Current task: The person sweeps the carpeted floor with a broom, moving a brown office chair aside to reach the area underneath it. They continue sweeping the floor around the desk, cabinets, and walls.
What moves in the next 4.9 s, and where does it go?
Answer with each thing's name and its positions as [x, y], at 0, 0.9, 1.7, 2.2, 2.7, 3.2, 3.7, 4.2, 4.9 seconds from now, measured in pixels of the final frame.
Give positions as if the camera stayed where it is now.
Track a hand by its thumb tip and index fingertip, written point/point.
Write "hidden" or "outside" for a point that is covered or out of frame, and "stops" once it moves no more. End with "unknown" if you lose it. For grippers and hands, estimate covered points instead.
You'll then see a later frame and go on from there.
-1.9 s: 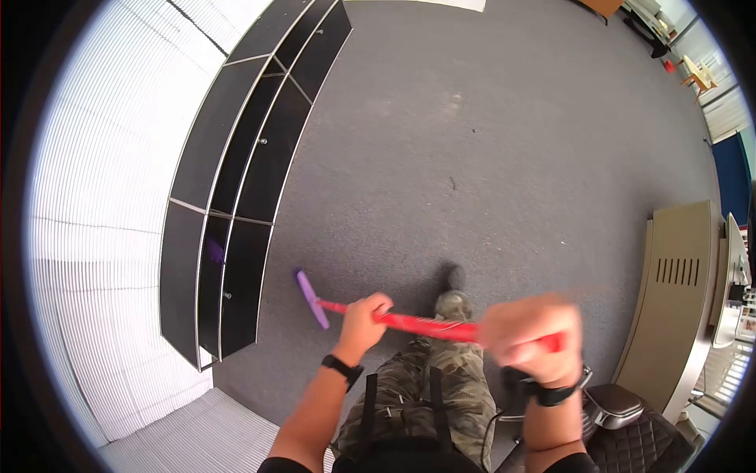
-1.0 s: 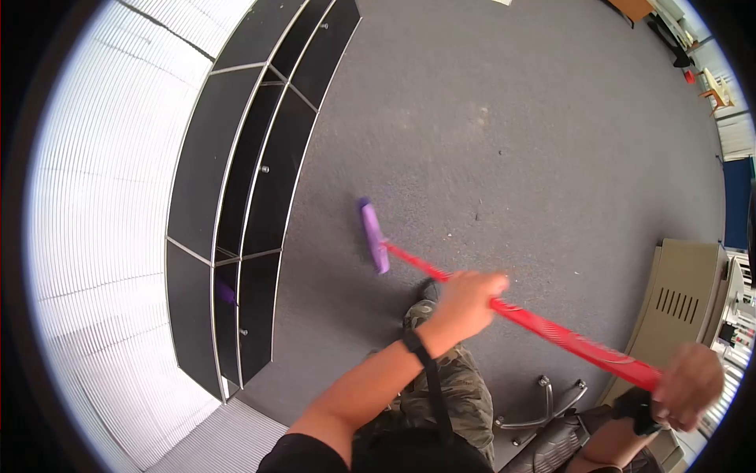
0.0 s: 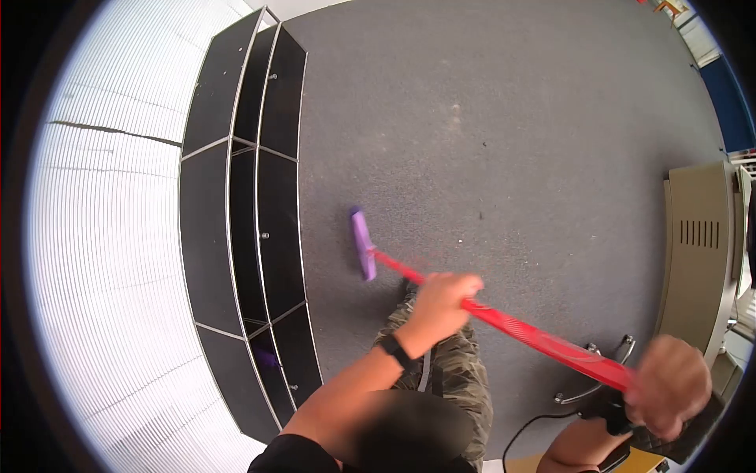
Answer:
broom with red handle and purple head: [475, 307] [443, 270] [407, 216] [424, 191] [365, 202] [474, 41] [401, 61] [432, 11] [505, 43]
left hand: [466, 295]/[470, 288] [438, 264]/[441, 256] [411, 214]/[411, 212] [428, 202]/[426, 201] [366, 222]/[365, 220] [481, 97]/[484, 94] [398, 113]/[400, 110] [434, 69]/[439, 65] [506, 74]/[510, 71]
right hand: [645, 423]/[650, 416] [612, 414]/[616, 409] [605, 336]/[602, 335] [581, 284]/[587, 286] [428, 178]/[437, 188] unknown

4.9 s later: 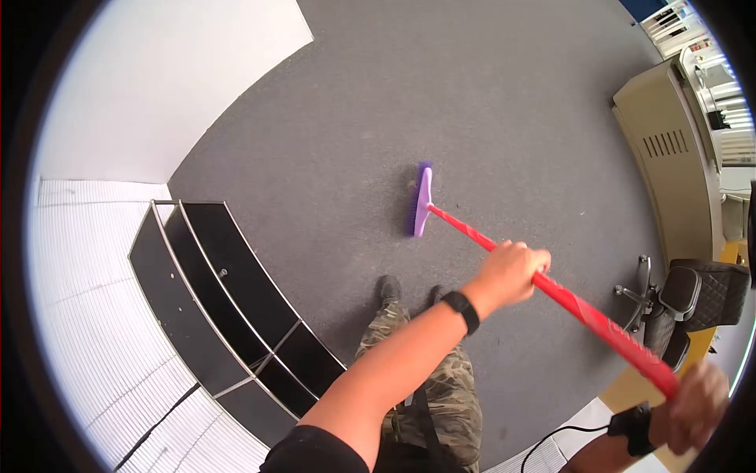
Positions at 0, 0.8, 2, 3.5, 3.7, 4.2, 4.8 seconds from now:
broom with red handle and purple head: [543, 281] [575, 321] [514, 331] [396, 154] [290, 165] [351, 41] [264, 89]
left hand: [531, 272]/[535, 268] [555, 314]/[556, 312] [469, 319]/[472, 316] [433, 170]/[436, 161] [342, 183]/[346, 175] [385, 84]/[386, 72] [287, 145]/[286, 138]

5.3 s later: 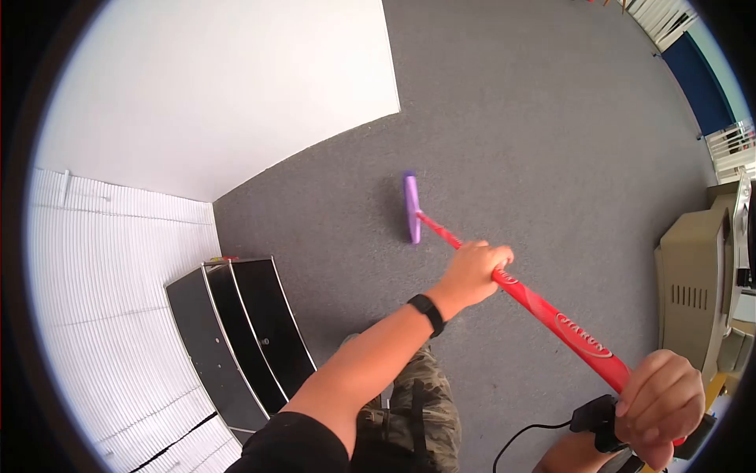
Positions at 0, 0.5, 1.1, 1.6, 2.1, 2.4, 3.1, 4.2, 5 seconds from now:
broom with red handle and purple head: [508, 283] [353, 286] [279, 201] [258, 152] [187, 155] [194, 164] [224, 86] [260, 102] [271, 103]
left hand: [494, 272]/[500, 265] [355, 285]/[358, 279] [325, 230]/[327, 220] [320, 179]/[320, 169] [224, 175]/[225, 168] [211, 185]/[211, 183] [258, 118]/[252, 119] [274, 146]/[277, 143] [304, 139]/[305, 143]
right hand: [653, 449]/[651, 430] [385, 316]/[394, 318] [207, 146]/[258, 186] [134, 116]/[157, 122] [149, 128]/[161, 130] [176, 144]/[180, 141] [188, 8]/[202, 11] [242, 45]/[250, 53] [202, 47]/[209, 63]

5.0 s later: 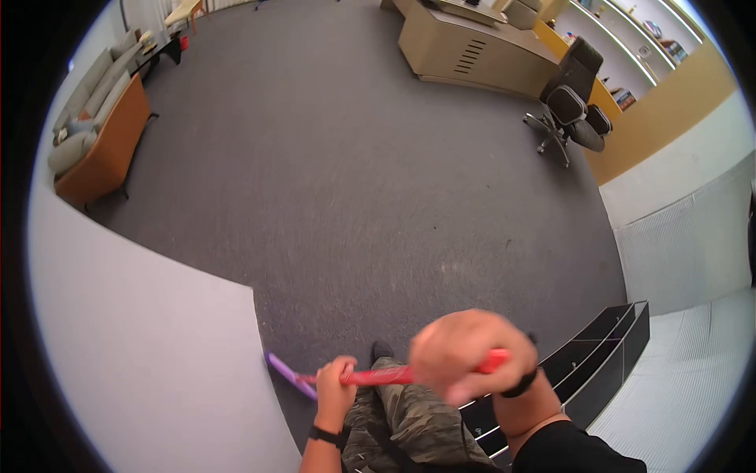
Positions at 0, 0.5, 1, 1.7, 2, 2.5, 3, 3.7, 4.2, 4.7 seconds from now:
broom with red handle and purple head: [361, 378] [348, 269] [368, 151] [340, 153] [334, 217] [344, 162] [345, 176] [359, 148] [356, 118] [406, 84]
left hand: [348, 366]/[352, 364] [330, 306]/[332, 304] [362, 195]/[364, 194] [343, 186]/[344, 185] [341, 264]/[342, 261] [350, 193]/[351, 186] [348, 214]/[350, 213] [354, 184]/[355, 182] [347, 168]/[348, 167] [406, 125]/[408, 122]
right hand: [440, 404]/[447, 393] [363, 208]/[368, 219] [472, 77]/[472, 88] [432, 74]/[442, 83] [378, 116]/[387, 127] [443, 82]/[456, 88] [410, 106]/[422, 115] [427, 90]/[431, 107] [451, 52]/[453, 70] [479, 21]/[489, 37]

